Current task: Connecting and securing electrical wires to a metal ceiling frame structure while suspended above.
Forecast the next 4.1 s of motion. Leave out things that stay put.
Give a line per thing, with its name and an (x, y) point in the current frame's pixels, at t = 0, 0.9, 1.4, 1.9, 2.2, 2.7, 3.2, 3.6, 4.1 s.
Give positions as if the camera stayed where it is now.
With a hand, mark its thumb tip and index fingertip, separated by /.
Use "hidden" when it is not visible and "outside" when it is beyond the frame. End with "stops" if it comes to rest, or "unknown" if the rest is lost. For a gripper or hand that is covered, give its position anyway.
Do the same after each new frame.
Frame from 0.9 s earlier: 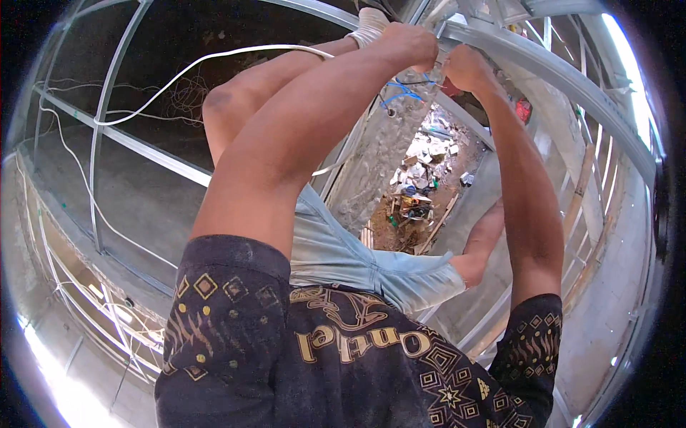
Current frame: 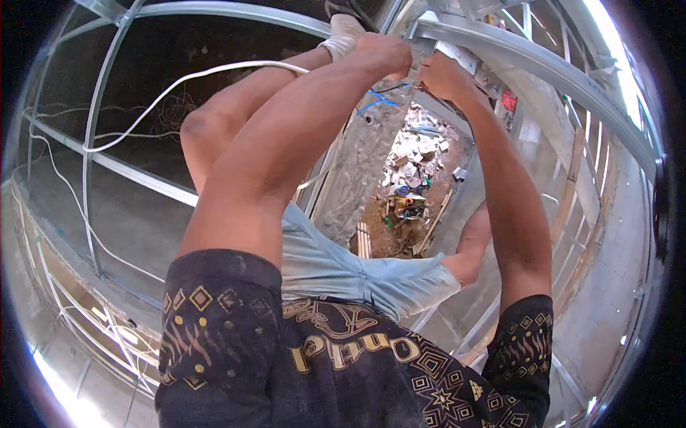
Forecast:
bundle of blue, black and yellow electrical wires: (388, 90) (370, 93) (377, 94) (377, 84) (382, 91) (387, 93) (379, 102) (359, 90) (348, 88)
left hand: (390, 69)/(397, 63) (378, 69)/(381, 68) (383, 74)/(384, 72) (414, 74)/(410, 71) (417, 77)/(414, 76) (421, 79)/(419, 79) (394, 72)/(391, 71) (379, 68)/(379, 64) (367, 63)/(363, 57)
right hand: (430, 78)/(431, 76) (413, 76)/(418, 75) (446, 54)/(448, 44) (538, 54)/(549, 46) (531, 50)/(551, 51) (536, 49)/(557, 54) (529, 54)/(550, 55) (534, 54)/(554, 60) (524, 44)/(547, 40)

